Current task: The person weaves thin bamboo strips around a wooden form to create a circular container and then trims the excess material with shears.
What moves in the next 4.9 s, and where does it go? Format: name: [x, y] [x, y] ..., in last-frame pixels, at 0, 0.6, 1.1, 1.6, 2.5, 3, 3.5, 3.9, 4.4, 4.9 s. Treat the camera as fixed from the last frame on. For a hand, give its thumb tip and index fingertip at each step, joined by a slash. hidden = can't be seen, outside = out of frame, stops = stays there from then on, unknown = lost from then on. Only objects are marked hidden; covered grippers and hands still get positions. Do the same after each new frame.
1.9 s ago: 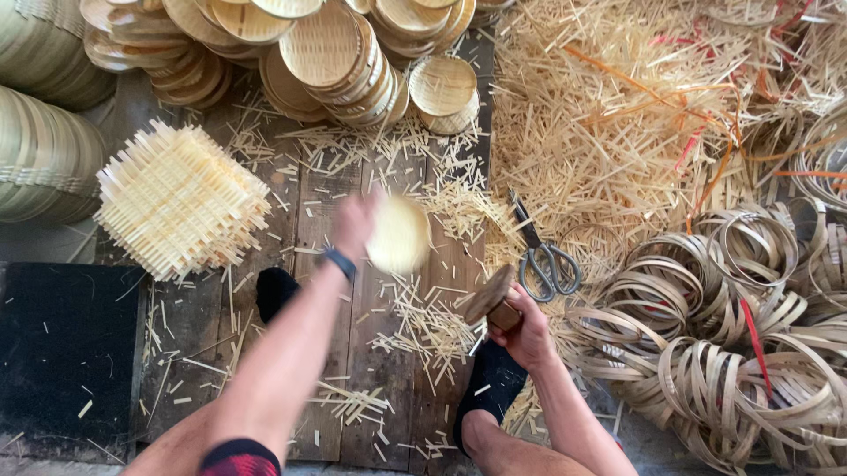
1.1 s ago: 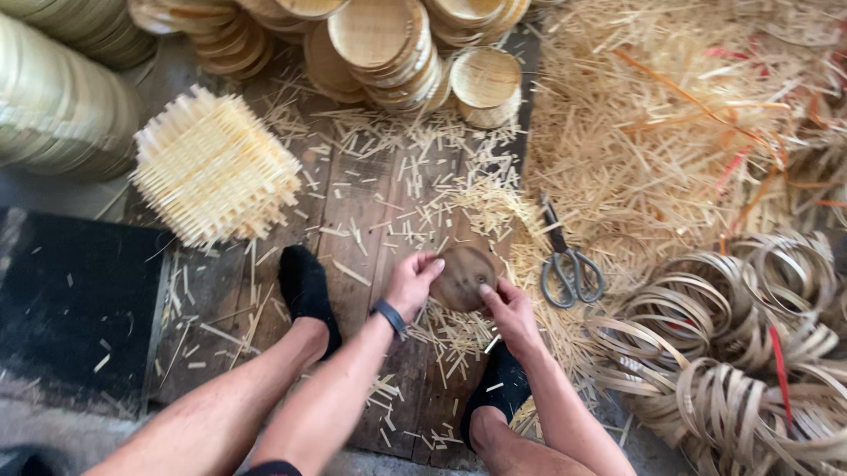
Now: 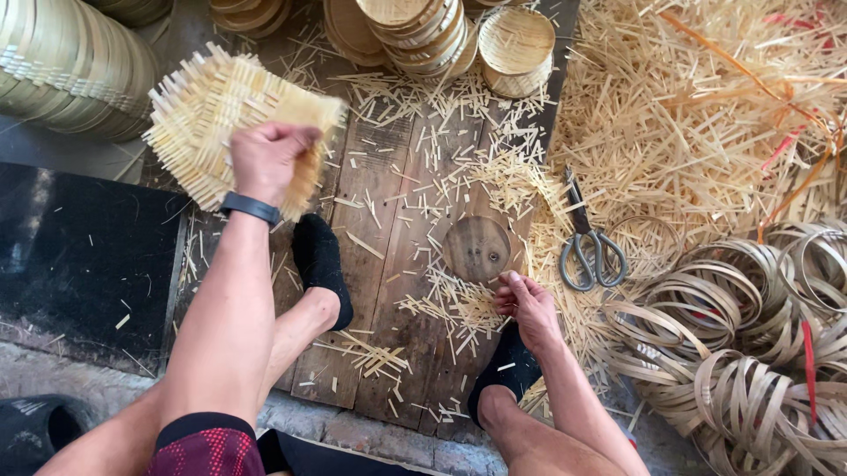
woven bamboo mat: [285, 139] [471, 254] [478, 249] [479, 246] stops
woven bamboo mat: [228, 119] [287, 126] stops
thin bamboo strip hoop: hidden hidden hidden hidden [554, 293] [511, 333] [505, 283] [496, 287] [498, 271] [502, 245]
left hand: [315, 128]/[310, 128] [492, 313]/[491, 298] [447, 249]/[441, 242] [447, 240]/[423, 219] [528, 261]/[533, 259] [499, 232]/[493, 278] [472, 219]/[507, 249] [488, 234]/[485, 250] [478, 221]/[472, 238] [470, 228]/[467, 224]
right hand: [514, 275]/[501, 281] [509, 261]/[511, 261] [513, 259]/[520, 256] [662, 240]/[665, 239] [571, 270]/[588, 260] [511, 294]/[516, 280] [535, 256]/[528, 250] [548, 253]/[528, 271] [553, 242]/[526, 267] [546, 253]/[549, 254]

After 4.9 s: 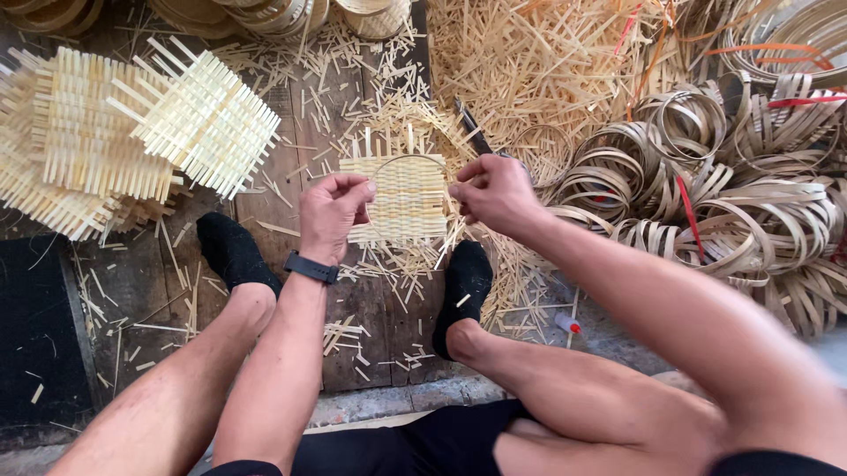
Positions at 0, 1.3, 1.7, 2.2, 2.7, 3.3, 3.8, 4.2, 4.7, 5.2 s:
round wooden form with handle: hidden hidden hidden hidden hidden hidden [401, 180] [405, 197] [404, 169] [406, 188]
metal shears: [476, 138] [476, 138] [476, 138] [476, 138] [476, 138] [476, 138] [476, 138] [476, 138] [473, 176] [491, 186]
woven bamboo mat: [394, 197] [394, 197] [394, 197] [411, 198] [404, 195] [401, 188] [399, 176] [405, 200] [404, 169] [407, 191]
thin bamboo strip hoop: [409, 193] [395, 198] [397, 201] [408, 199] [404, 199] [401, 189] [398, 177] [404, 200] [404, 169] [406, 190]
left hand: [371, 186]/[367, 181] [364, 198]/[356, 188] [365, 200]/[357, 192] [407, 160]/[407, 160] [407, 157]/[400, 168] [381, 154]/[374, 161] [390, 169]/[386, 153] [396, 230]/[396, 213] [406, 186]/[401, 154] [404, 202]/[402, 168]
right hand: [454, 188]/[458, 188] [428, 189]/[433, 185] [431, 190]/[434, 187] [396, 233]/[393, 250] [429, 177]/[435, 189] [595, 104]/[600, 114] [722, 321]/[715, 307] [504, 220]/[513, 205] [480, 208]/[488, 193] [483, 211]/[508, 195]

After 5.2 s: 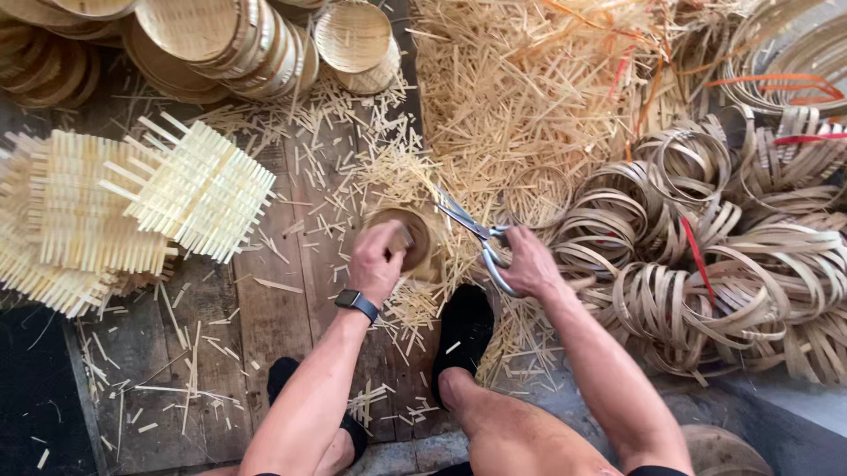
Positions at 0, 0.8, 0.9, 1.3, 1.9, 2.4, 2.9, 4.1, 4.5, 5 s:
round wooden form with handle: [400, 239] [405, 245] [402, 246] [404, 242] [404, 248] [401, 246] [400, 246] [409, 252] [419, 261] [418, 248]
metal shears: [483, 235] [467, 237] [471, 237] [470, 233] [469, 236] [471, 233] [463, 234] [483, 220] stops
woven bamboo mat: [401, 242] [398, 249] [399, 248] [401, 245] [402, 246] [400, 247] [400, 247] [409, 253] [419, 263] [418, 252]
thin bamboo strip hoop: [400, 241] [401, 247] [399, 247] [401, 243] [403, 248] [400, 247] [400, 247] [410, 253] [420, 261] [418, 250]
left hand: [399, 252]/[395, 221] [411, 261]/[404, 230] [407, 262]/[403, 229] [420, 262]/[397, 228] [401, 265]/[413, 234] [407, 259]/[392, 227] [413, 261]/[407, 230] [410, 251]/[397, 221] [403, 250]/[398, 239] [386, 245]/[390, 244]
right hand: [477, 259]/[502, 240] [488, 243]/[498, 228] [491, 243]/[503, 228] [485, 239]/[501, 227] [485, 246]/[498, 229] [489, 238]/[505, 226] [471, 246]/[496, 226] [494, 243]/[518, 233] [445, 250]/[450, 252] [447, 253]/[451, 258]

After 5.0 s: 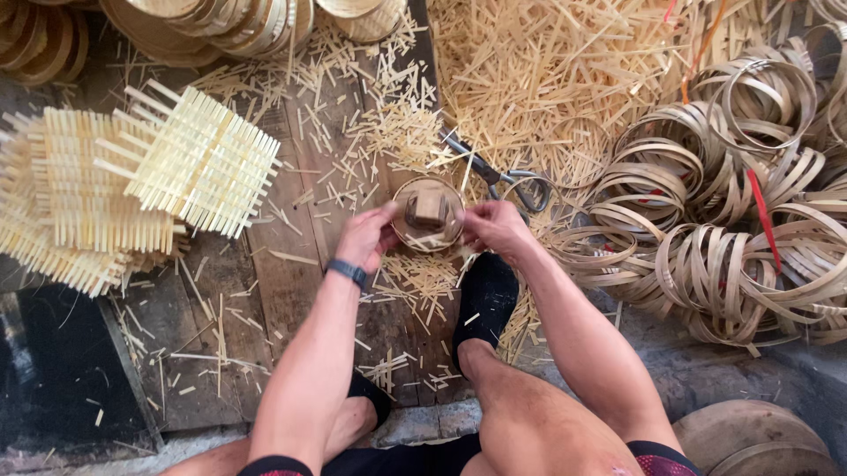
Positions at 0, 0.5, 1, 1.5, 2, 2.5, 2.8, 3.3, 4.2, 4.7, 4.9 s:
round wooden form with handle: [427, 212] [412, 219] [425, 246] [435, 242] [404, 225] [402, 234] hidden hidden hidden hidden hidden
woven bamboo mat: [427, 216] [412, 222] [396, 233] hidden hidden hidden hidden hidden hidden hidden hidden
woven bamboo mat: [204, 161] [204, 161] [204, 161] [204, 161] [204, 161] [349, 182] [405, 218] [404, 217] [397, 216] stops
thin bamboo strip hoop: [427, 214] [412, 222] [396, 233] hidden hidden hidden hidden hidden hidden hidden hidden
thin bamboo strip hoop: hidden hidden hidden hidden hidden hidden hidden hidden [481, 260] [450, 304] [445, 289]
left hand: [394, 209]/[398, 207] [393, 235]/[396, 227] [374, 207]/[390, 213] [162, 66]/[228, 81] [343, 218]/[332, 216] [311, 221]/[309, 215] [371, 240]/[365, 232] [372, 236]/[358, 216] [455, 233]/[459, 226] [393, 198]/[407, 254] [385, 191]/[406, 244]
right hand: [458, 218]/[463, 223] [442, 229]/[451, 234] [433, 236]/[432, 235] [450, 237]/[440, 226] [419, 223]/[418, 205] [454, 197]/[439, 203] [437, 224]/[441, 215] [512, 193]/[516, 187] [493, 219]/[491, 209] [434, 266]/[420, 253] [428, 245]/[419, 229]

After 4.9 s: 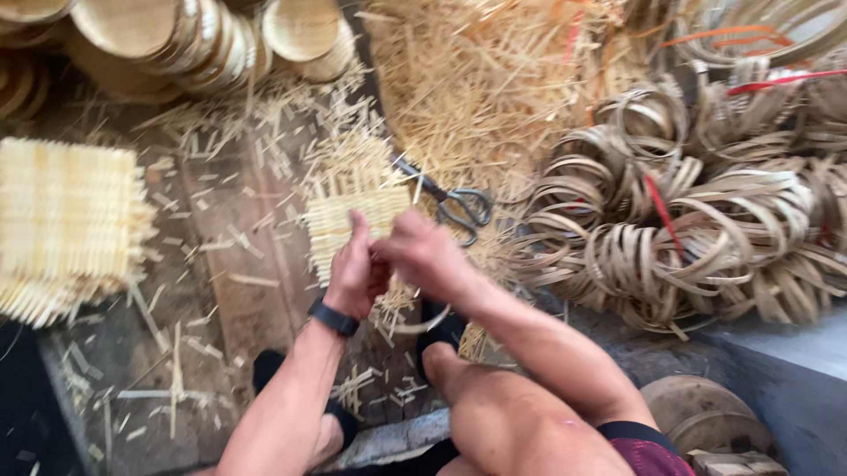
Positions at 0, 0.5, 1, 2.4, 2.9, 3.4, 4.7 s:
thin bamboo strip hoop: [410, 296] [388, 282] [385, 285] [386, 280] [380, 232] stops
left hand: [350, 215]/[372, 261] [347, 230]/[361, 248] [349, 245]/[349, 268] [350, 235]/[342, 259] [339, 233]/[334, 224] [344, 235]/[337, 227] [348, 238]/[340, 236]
right hand: [392, 256]/[383, 242] [416, 221]/[414, 246] [404, 228]/[428, 252] [407, 222]/[420, 248] [419, 225]/[423, 220] [408, 226]/[413, 218] [409, 217]/[415, 213]

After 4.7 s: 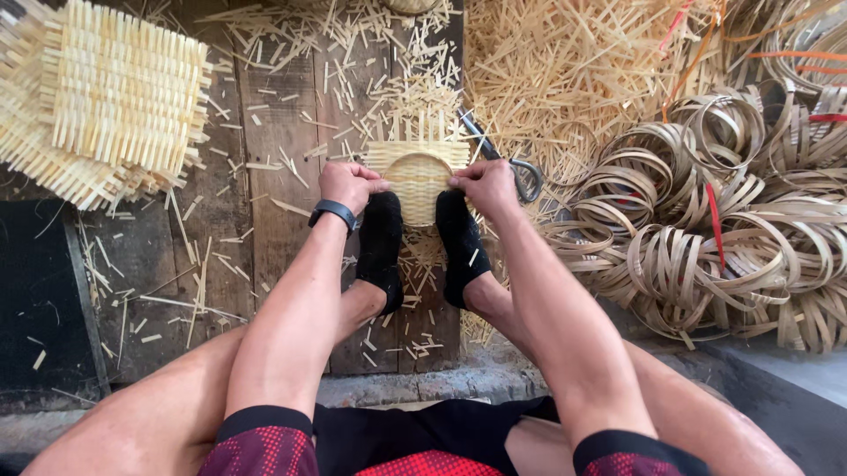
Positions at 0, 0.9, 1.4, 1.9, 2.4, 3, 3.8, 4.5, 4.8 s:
round wooden form with handle: hidden hidden hidden [396, 190] [404, 173] [400, 172] [415, 176] [424, 186] [419, 185]
metal shears: [500, 161] [500, 161] [500, 161] [497, 181] [503, 197] [495, 212] [486, 177] [492, 171] [498, 172]
woven bamboo mat: [417, 180] [422, 172] [425, 184] [416, 204] [428, 151] [414, 157] [437, 153] [452, 163] [449, 162]
thin bamboo strip hoop: [418, 186] [412, 189] [413, 180] [396, 191] [404, 173] [400, 174] [415, 176] [423, 186] [419, 185]
left hand: [385, 182]/[377, 178] [417, 149]/[406, 160] [414, 145]/[409, 146] [397, 232]/[403, 226] [412, 196]/[407, 157] [419, 186]/[392, 156] [422, 199]/[417, 163] [439, 196]/[421, 173] [429, 206]/[426, 174]
right hand: [453, 173]/[460, 170] [446, 170]/[449, 177] [502, 135]/[510, 156] [505, 205]/[512, 189] [485, 229]/[501, 231] [479, 241]/[498, 216] [484, 192]/[507, 184] [487, 198]/[512, 175] [496, 194]/[521, 178]

